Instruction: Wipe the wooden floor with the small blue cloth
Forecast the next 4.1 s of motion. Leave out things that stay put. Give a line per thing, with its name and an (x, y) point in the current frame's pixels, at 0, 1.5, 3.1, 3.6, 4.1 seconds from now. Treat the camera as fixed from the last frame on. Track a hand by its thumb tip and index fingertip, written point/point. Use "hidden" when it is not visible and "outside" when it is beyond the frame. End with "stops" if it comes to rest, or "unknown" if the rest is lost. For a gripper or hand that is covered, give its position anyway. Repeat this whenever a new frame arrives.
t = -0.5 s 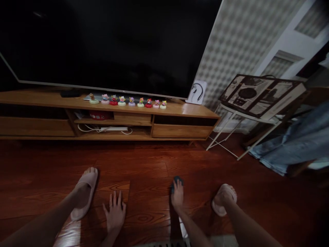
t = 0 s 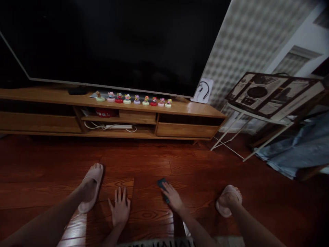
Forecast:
small blue cloth: (164, 189) (198, 185) (201, 184) (144, 203) (205, 201)
right hand: (168, 198)/(160, 190) (191, 182)/(200, 179) (196, 184)/(198, 177) (143, 216)/(138, 201) (201, 206)/(201, 195)

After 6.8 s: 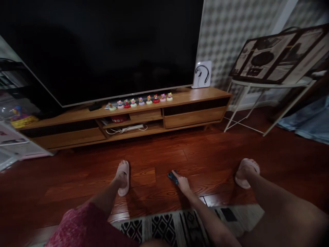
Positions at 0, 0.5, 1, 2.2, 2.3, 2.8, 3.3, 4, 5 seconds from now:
small blue cloth: (174, 178) (189, 178) hidden (165, 191) (164, 183) (165, 194) (188, 188) (167, 193) (186, 177)
right hand: (179, 181)/(173, 170) (188, 185)/(186, 171) unknown

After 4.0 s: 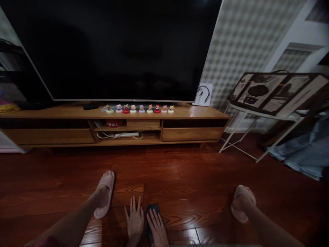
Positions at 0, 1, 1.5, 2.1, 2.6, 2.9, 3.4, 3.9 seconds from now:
small blue cloth: (153, 218) (177, 200) (156, 205) (195, 191) (163, 199) (165, 196) (164, 199) (158, 205)
right hand: (151, 235)/(145, 215) (175, 210)/(173, 193) (159, 214)/(150, 201) (193, 199)/(195, 187) (160, 204)/(159, 192) (163, 202)/(160, 190) (163, 211)/(159, 194) (158, 216)/(152, 200)

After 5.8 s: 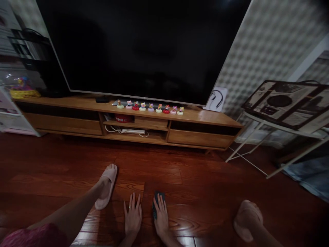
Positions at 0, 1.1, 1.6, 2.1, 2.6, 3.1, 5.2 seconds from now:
small blue cloth: (159, 204) (175, 202) (163, 197) (173, 200) (157, 200) (191, 198) (151, 198)
left hand: (137, 206)/(140, 195) (137, 206)/(139, 195) (137, 206)/(140, 195) (138, 206)/(140, 195) (137, 207)/(140, 195) (137, 207)/(140, 195) (155, 212)/(155, 192)
right hand: (158, 216)/(152, 198) (170, 212)/(171, 195) (164, 207)/(159, 192) (169, 212)/(168, 194) (159, 213)/(153, 195) (188, 208)/(189, 194) unknown

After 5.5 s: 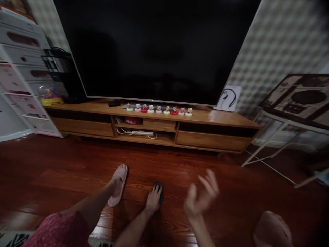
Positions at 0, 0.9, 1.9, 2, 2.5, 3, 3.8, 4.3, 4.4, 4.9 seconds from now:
small blue cloth: (158, 192) (148, 185) (148, 192) (166, 202) (152, 188) (175, 207) (168, 202) (149, 184) (141, 183) (181, 214)
left hand: (158, 203)/(161, 187) (158, 193)/(156, 185) (151, 198)/(150, 184) (169, 217)/(172, 201) (153, 197)/(158, 188) (173, 217)/(179, 203) (167, 213)/(172, 198) (147, 191)/(151, 180) (142, 188)/(145, 177) (178, 225)/(185, 209)
right hand: (183, 177)/(188, 169) (195, 218)/(198, 209) stops

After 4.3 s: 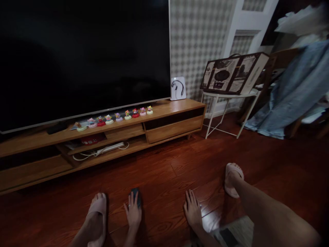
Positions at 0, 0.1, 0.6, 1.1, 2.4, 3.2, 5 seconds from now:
small blue cloth: (136, 198) (126, 202) (174, 207) (125, 202) (165, 202) (143, 199) hidden
left hand: (136, 207)/(137, 193) (129, 207)/(128, 193) (174, 219)/(176, 200) (129, 206)/(126, 195) (169, 211)/(167, 197) (151, 212)/(148, 195) unknown

